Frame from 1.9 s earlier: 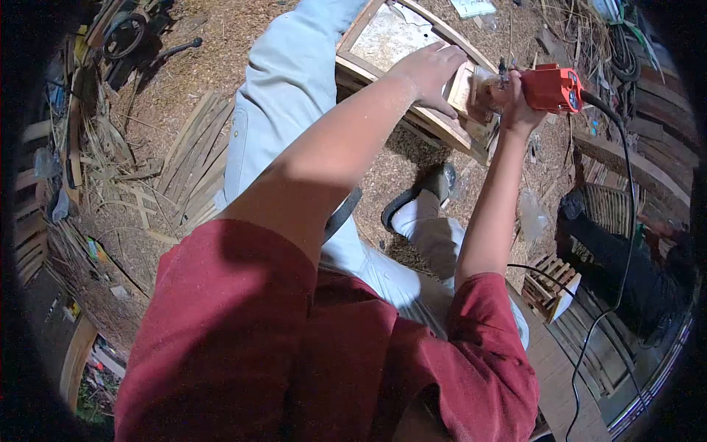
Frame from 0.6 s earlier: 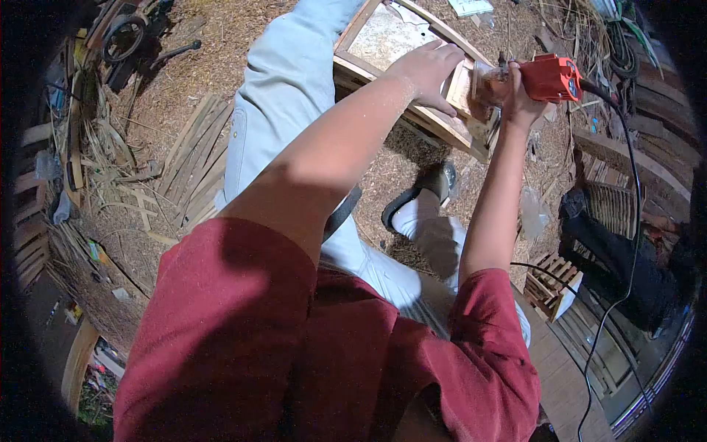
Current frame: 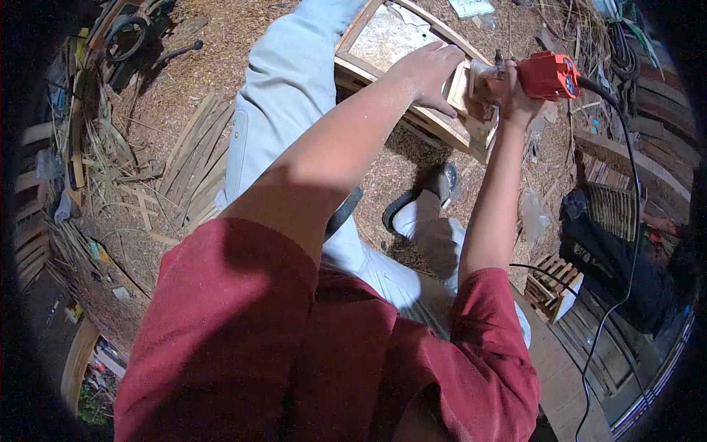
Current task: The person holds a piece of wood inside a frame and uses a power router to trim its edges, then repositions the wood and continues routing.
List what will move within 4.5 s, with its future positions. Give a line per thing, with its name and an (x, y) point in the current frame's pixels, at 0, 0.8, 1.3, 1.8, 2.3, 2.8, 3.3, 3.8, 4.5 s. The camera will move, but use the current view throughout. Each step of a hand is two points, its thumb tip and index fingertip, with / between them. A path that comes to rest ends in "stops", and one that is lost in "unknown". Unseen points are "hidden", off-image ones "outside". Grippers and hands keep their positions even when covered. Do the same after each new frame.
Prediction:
orange corded trim router: (531, 77) (535, 84) (536, 88) (536, 96) (537, 93) (537, 87) (535, 82) (538, 86) (538, 92)
right hand: (505, 62)/(515, 61) (508, 66)/(520, 65) (510, 71)/(522, 69) (512, 77)/(523, 77) (514, 75)/(525, 76) (515, 69)/(522, 71) (508, 65)/(523, 66) (514, 69)/(524, 68) (516, 73)/(528, 73)

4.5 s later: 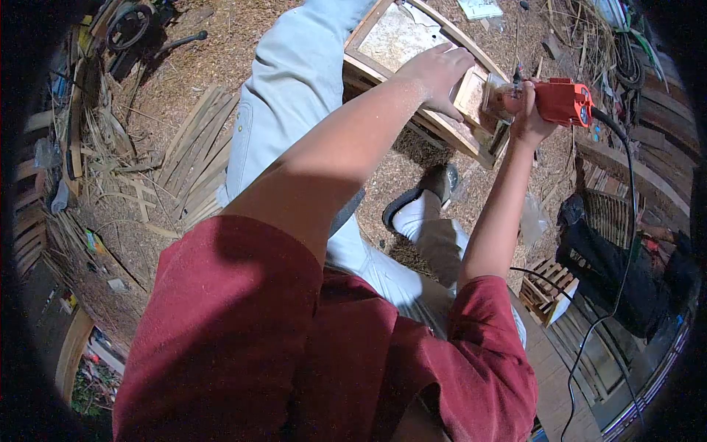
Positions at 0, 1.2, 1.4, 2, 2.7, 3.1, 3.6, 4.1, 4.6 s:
orange corded trim router: (546, 102) (545, 112) (545, 114) (545, 117) (546, 117) (547, 108) (549, 104) (550, 107) (547, 111)
right hand: (526, 81)/(537, 81) (521, 93)/(539, 92) (525, 93)/(537, 93) (527, 98)/(538, 97) (527, 97)/(542, 99) (526, 86)/(536, 88) (531, 84)/(537, 87) (530, 87)/(540, 88) (524, 89)/(537, 92)

